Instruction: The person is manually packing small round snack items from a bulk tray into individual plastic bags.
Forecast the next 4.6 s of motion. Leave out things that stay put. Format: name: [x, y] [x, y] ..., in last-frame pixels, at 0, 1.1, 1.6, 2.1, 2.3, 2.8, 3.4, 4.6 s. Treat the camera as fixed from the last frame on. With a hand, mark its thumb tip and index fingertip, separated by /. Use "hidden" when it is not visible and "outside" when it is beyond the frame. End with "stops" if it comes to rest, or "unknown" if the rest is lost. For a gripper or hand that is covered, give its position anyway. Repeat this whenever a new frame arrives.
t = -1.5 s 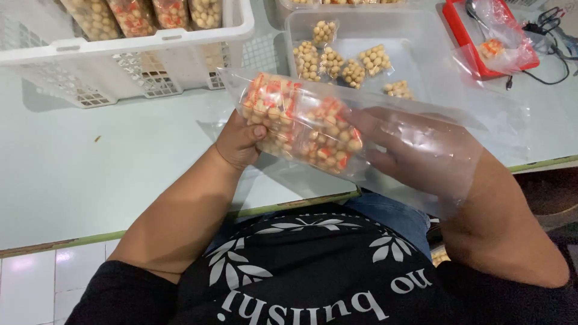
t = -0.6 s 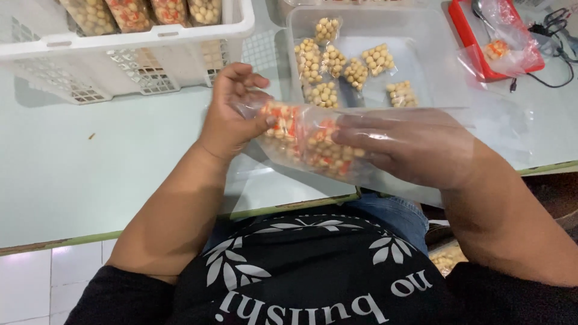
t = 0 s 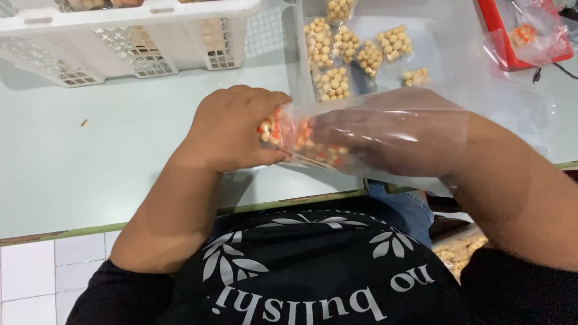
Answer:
large clear plastic bag: [361, 140] [319, 84] [316, 84] [291, 84] [288, 85] [302, 62] [331, 86] [324, 84]
small orange-printed snack packet: [321, 144] [309, 105] [306, 105] [299, 94] [297, 86] hidden hidden hidden
left hand: [285, 158]/[284, 100] [281, 121]/[269, 91] [281, 121]/[269, 91] [271, 104]/[257, 82] [272, 101]/[258, 79] [261, 116]/[240, 70] [270, 117]/[256, 79] [274, 131]/[260, 87]
right hand: [354, 140]/[318, 135] [345, 155]/[329, 130] [331, 166]/[316, 132] [364, 202]/[337, 163] [364, 194]/[344, 141] [424, 90]/[424, 66] outside [434, 22]/outside

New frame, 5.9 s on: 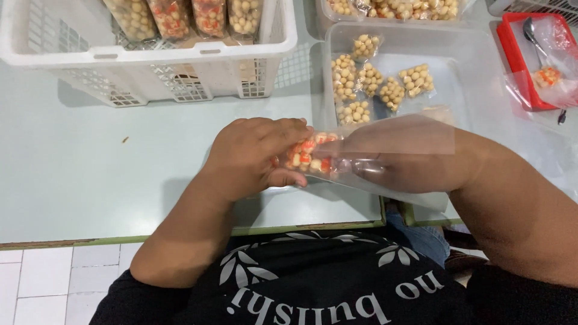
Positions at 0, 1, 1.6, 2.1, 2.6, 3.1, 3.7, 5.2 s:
large clear plastic bag: [361, 158] [364, 151] [355, 126] [357, 116] [359, 137] [353, 154] [355, 166] [353, 175]
small orange-printed snack packet: [313, 154] [314, 149] [308, 129] [307, 126] [313, 140] hidden hidden hidden
small orange-printed snack packet: hidden hidden hidden outside [399, 138] [336, 159] [322, 166] [326, 175]
left hand: [306, 185]/[308, 131] [301, 165]/[300, 140] [297, 146]/[293, 123] [294, 147]/[287, 115] [302, 158]/[297, 128] [305, 176]/[301, 139] [314, 190]/[305, 140] [312, 201]/[309, 155]
right hand: [357, 171]/[315, 157] outside/[474, 11] unknown

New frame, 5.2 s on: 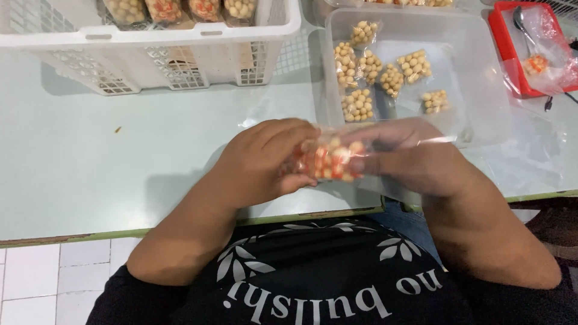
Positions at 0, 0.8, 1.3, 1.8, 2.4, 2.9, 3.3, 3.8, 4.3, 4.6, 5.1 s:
large clear plastic bag: [361, 158] [341, 141] [334, 133] [328, 129] [343, 141] [327, 125] [318, 93] [308, 86] [283, 76] [305, 93] [309, 94]
small orange-printed snack packet: [331, 160] [304, 160] [295, 150] [290, 148] [287, 150] [280, 139] [276, 119] [272, 112] [246, 92] [263, 97] [278, 118]
left hand: [319, 186]/[317, 139] [324, 178]/[310, 125] [312, 164]/[305, 111] [306, 169]/[299, 107] [293, 156]/[305, 121] [302, 154]/[297, 107] [293, 139]/[286, 106] [287, 132]/[274, 88] [274, 125]/[241, 66] [280, 122]/[260, 91] [297, 148]/[272, 101]
right hand: [352, 164]/[339, 140] [308, 156]/[310, 169] [310, 155]/[311, 156] [346, 158]/[311, 164] [321, 159]/[299, 156] [281, 143]/[308, 168] [271, 125]/[289, 143] [294, 119]/[286, 132] outside [302, 156]/[305, 107] [312, 158]/[325, 99]

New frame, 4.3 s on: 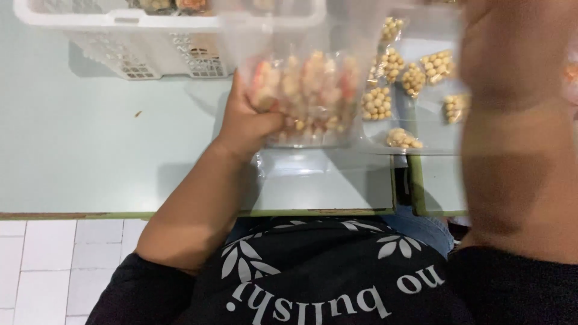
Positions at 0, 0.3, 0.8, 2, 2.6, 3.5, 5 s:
large clear plastic bag: [303, 72] [323, 91] [327, 92] [294, 134] [334, 102] [318, 88] [371, 101]
small orange-printed snack packet: [265, 86] [281, 92] [294, 113] [276, 132] [290, 94] [316, 54] hidden
left hand: [290, 121]/[261, 60] [296, 118]/[278, 86] [311, 145]/[290, 96] [305, 169]/[302, 123] [303, 159]/[298, 121] [336, 94]/[344, 58] [315, 80]/[358, 53]
right hand: outside [316, 153]/[322, 105] [327, 156]/[343, 97] [341, 173]/[345, 111] [361, 154]/[364, 100] [412, 168]/[407, 96] outside

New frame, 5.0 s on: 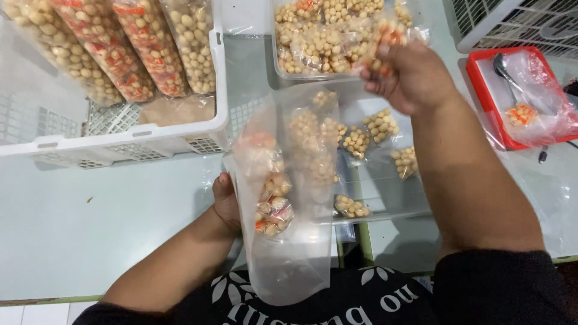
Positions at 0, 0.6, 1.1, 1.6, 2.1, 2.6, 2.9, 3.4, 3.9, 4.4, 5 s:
large clear plastic bag: [284, 185] [307, 179] [320, 196] [309, 192] [319, 223] [321, 221] [321, 220] [327, 239] [296, 200] [290, 225] [307, 220]
small orange-printed snack packet: [387, 47] [452, 185] [463, 248] [492, 280] [443, 294] [537, 320] [379, 320] [336, 299] [294, 238] [288, 263] [298, 262]
left hand: [222, 174]/[270, 139] [221, 189]/[256, 139] [237, 203]/[246, 156] [224, 202]/[245, 153] [238, 214]/[258, 167] [233, 214]/[257, 164] [236, 217]/[261, 166] [238, 218]/[263, 171] [214, 185]/[250, 147] [194, 191]/[236, 153] [199, 189]/[242, 155]
right hand: [385, 45]/[376, 48] [459, 201]/[467, 164] [509, 262]/[509, 242] [493, 305]/[541, 290] outside/[478, 307] outside/[546, 322] outside [359, 308]/[353, 313] [487, 143]/[466, 133] [342, 56]/[347, 62] [389, 29]/[386, 34]

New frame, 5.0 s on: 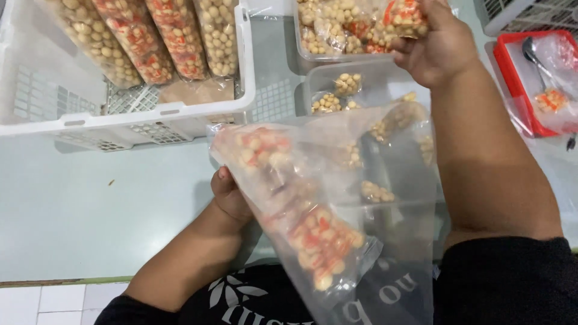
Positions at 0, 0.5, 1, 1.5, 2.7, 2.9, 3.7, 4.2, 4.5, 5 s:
large clear plastic bag: [334, 203] [331, 174] [350, 188] [350, 198] [361, 242] [371, 248] [348, 219] [338, 208] [339, 205] [336, 200]
small orange-printed snack packet: [325, 246] [343, 219] [367, 226] hidden hidden hidden hidden hidden hidden hidden
small orange-printed snack packet: [404, 18] [503, 153] [453, 243] [374, 278] [359, 285] [360, 286] [352, 241] [348, 216] [342, 213] [339, 208]
left hand: [224, 171]/[267, 136] [240, 169]/[277, 132] [262, 182]/[276, 140] [257, 186]/[273, 141] [272, 200]/[294, 167] [279, 199]/[302, 183] [305, 238]/[316, 144] [296, 217]/[299, 169] [294, 217]/[288, 183] [292, 211]/[286, 179]
right hand: [420, 5]/[416, 11] [502, 204]/[527, 122] [451, 284]/[478, 217] outside/[406, 257] [384, 324]/[360, 268] [400, 320]/[365, 277] [352, 241]/[333, 245] [457, 75]/[453, 89] [363, 36]/[367, 45] [344, 23]/[341, 20]

